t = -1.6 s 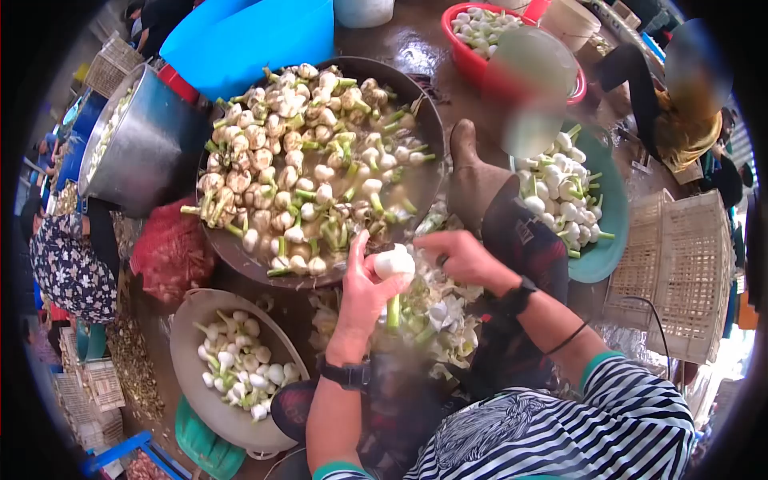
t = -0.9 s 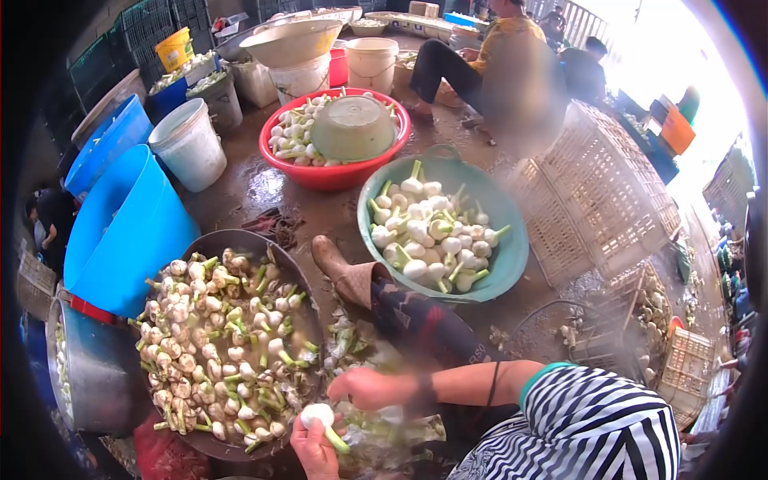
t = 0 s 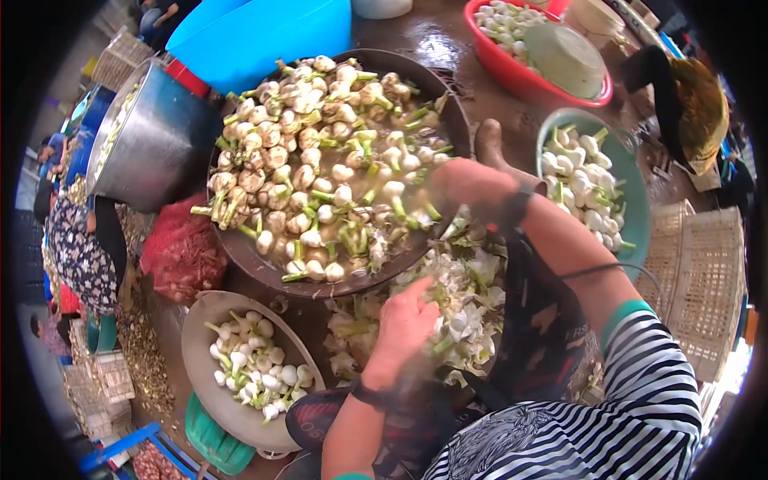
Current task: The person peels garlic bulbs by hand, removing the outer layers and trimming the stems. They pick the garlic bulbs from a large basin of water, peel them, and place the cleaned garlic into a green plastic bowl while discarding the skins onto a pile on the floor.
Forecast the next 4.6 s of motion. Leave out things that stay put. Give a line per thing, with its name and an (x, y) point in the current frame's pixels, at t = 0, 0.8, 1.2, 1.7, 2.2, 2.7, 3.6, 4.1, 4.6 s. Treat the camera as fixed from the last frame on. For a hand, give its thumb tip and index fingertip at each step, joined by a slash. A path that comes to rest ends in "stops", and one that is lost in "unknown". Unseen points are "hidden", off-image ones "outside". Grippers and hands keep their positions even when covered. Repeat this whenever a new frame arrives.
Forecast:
garlic bulb with green stem: hidden (406, 279) (400, 285) (408, 275) (409, 286) (404, 286) (404, 306) (447, 155) (446, 137)
left hand: (434, 310)/(427, 280) (430, 290)/(399, 252) (429, 291)/(396, 267) (433, 284)/(393, 252) (376, 272)/(419, 277) (401, 271)/(414, 271) (387, 273)/(376, 223) (427, 135)/(446, 150) (430, 124)/(442, 127)
right hand: (449, 195)/(440, 191) (437, 251)/(420, 230) (410, 263)/(399, 260) (424, 267)/(415, 255) (433, 277)/(418, 270) (419, 304)/(409, 290) (439, 297)/(401, 278) (480, 143)/(469, 148) (498, 157)/(495, 145)

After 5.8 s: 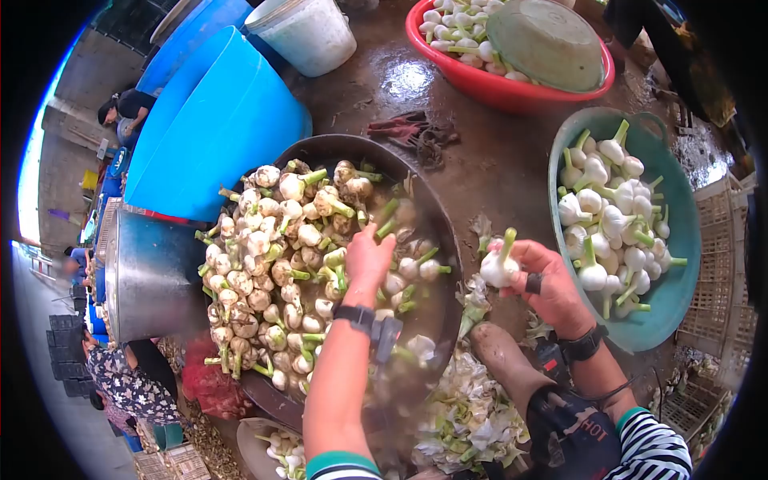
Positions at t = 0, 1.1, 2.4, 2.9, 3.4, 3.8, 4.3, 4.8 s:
garlic bulb with green stem: hidden (418, 300) (454, 295) (447, 297) (445, 303) (409, 298) (363, 338) (346, 347)
left hand: (391, 239)/(377, 231) (446, 318)/(411, 277) (452, 282)/(449, 273) (437, 303)/(431, 283) (412, 281)/(431, 278) (372, 282)/(397, 266) (343, 318)/(350, 308) (327, 325)/(339, 317)
right hand: (509, 275)/(500, 248) (440, 290)/(430, 268) (481, 294)/(471, 276) (478, 297)/(468, 268) (478, 300)/(470, 294) (522, 271)/(522, 261) (387, 231)/(385, 218) (351, 211)/(345, 186)

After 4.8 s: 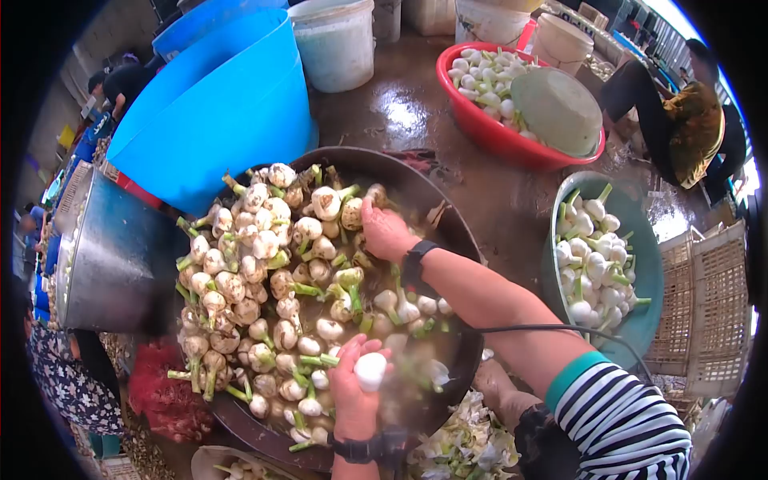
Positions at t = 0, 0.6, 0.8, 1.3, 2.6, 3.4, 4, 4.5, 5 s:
garlic bulb with green stem: (370, 370) (440, 349) (462, 344) (460, 369) (461, 355) (457, 383) (458, 366) (463, 360) (437, 370)
garlic bulb with green stem: (355, 214) (433, 320) (447, 311) (454, 328) (448, 309) (451, 343) (446, 327) (454, 321) (509, 264)
left hand: (351, 345)/(361, 338) (459, 335)/(411, 304) (475, 321)/(426, 292) (450, 338)/(443, 312) (450, 326)/(450, 301) (463, 350)/(454, 324) (444, 327)/(458, 321) (457, 328)/(459, 329) (427, 345)/(434, 347)
right hand: (374, 230)/(370, 204) (454, 299)/(441, 284) (463, 286)/(446, 274) (488, 312)/(471, 273) (519, 276)/(517, 256) (490, 346)/(482, 328) (514, 336)/(496, 295) (496, 341)/(477, 308) (554, 251)/(523, 237)

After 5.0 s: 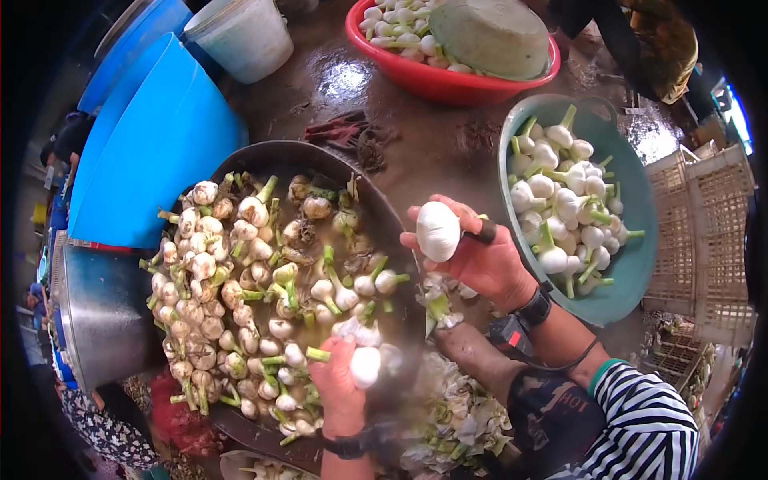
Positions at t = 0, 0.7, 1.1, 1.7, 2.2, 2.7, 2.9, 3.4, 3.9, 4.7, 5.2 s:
garlic bulb with green stem: (364, 366) (396, 310) (426, 261) hidden hidden hidden hidden hidden hidden hidden hidden
garlic bulb with green stem: (438, 230) (455, 267) (465, 288) (555, 115) stops
garlic bulb with green stem: (253, 210) (253, 210) (253, 210) (249, 212) (270, 234) (374, 308) (370, 305) (377, 323) (400, 309) (387, 299) (380, 350)
left hand: (348, 342)/(357, 342) (379, 304)/(380, 275) (353, 312)/(355, 303) (263, 223)/(242, 211) (286, 237)/(264, 232) (411, 312)/(358, 276) (406, 305)/(351, 276) (417, 317)/(357, 287) (436, 314)/(386, 270) (369, 326)/(358, 296) (400, 342)/(379, 320)
right hand: (469, 217)/(430, 204) (405, 333)/(378, 279) (469, 255)/(423, 234) (477, 241)/(454, 217) (398, 277)/(389, 253) (386, 268)/(374, 261) (379, 267)/(368, 258) (398, 298)/(378, 288) (424, 292)/(406, 282) (428, 308)/(402, 292) (463, 249)/(451, 237)

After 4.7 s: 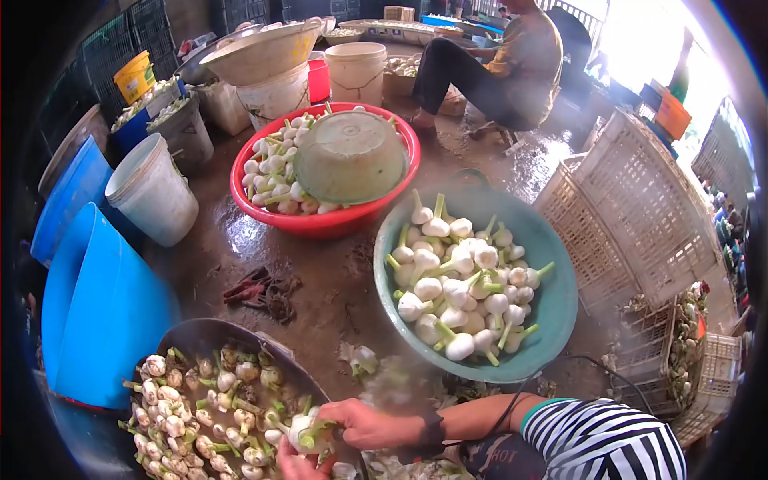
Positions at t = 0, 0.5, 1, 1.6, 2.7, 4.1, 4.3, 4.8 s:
garlic bulb with green stem: (307, 434) (321, 471) (326, 449) (274, 436) (410, 324) hidden hidden hidden
left hand: (296, 457)/(286, 437) (333, 461)/(310, 450) (315, 441)/(290, 419) (258, 437)/(279, 408) (301, 460)/(280, 451) (313, 456)/(280, 438) (313, 462)/(283, 436) (300, 443)/(289, 431)
right hand: (339, 434)/(313, 428) (351, 384)/(336, 379) (329, 439)/(316, 434) (360, 352)/(358, 353) (415, 328)/(387, 311) (287, 455)/(268, 434) (305, 437)/(279, 431) (308, 426)/(291, 421)

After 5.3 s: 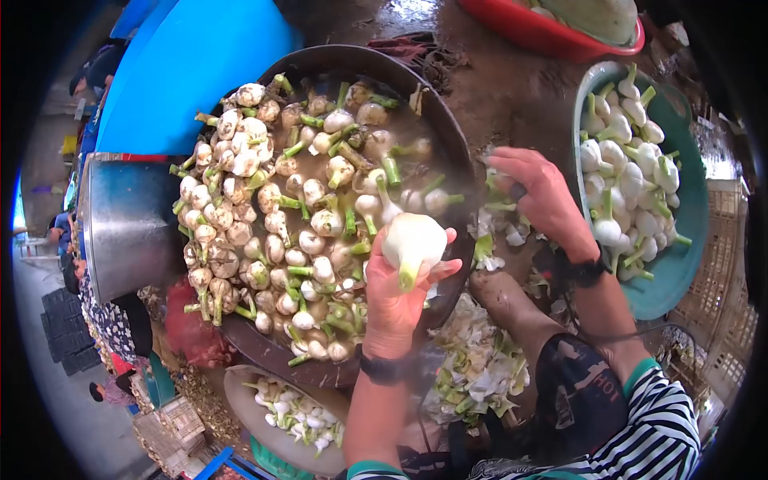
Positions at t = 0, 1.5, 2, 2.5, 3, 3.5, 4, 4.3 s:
garlic bulb with green stem: (414, 242) (461, 208) (483, 214) (471, 220) (504, 211) (554, 200) (515, 250) (516, 255)
left hand: (421, 264)/(410, 219) (450, 238)/(446, 230) (408, 240)/(415, 235) (457, 248)/(452, 238) (440, 270)/(450, 260) (511, 289)/(500, 283) (497, 259)/(501, 263) (484, 262)/(493, 269)
right hand: (501, 189)/(492, 161) (471, 205)/(461, 185) (511, 190)/(479, 184) (486, 213)/(468, 196) (547, 180)/(498, 176) (600, 176)/(551, 169) (525, 236)/(505, 235) (526, 236)/(507, 240)

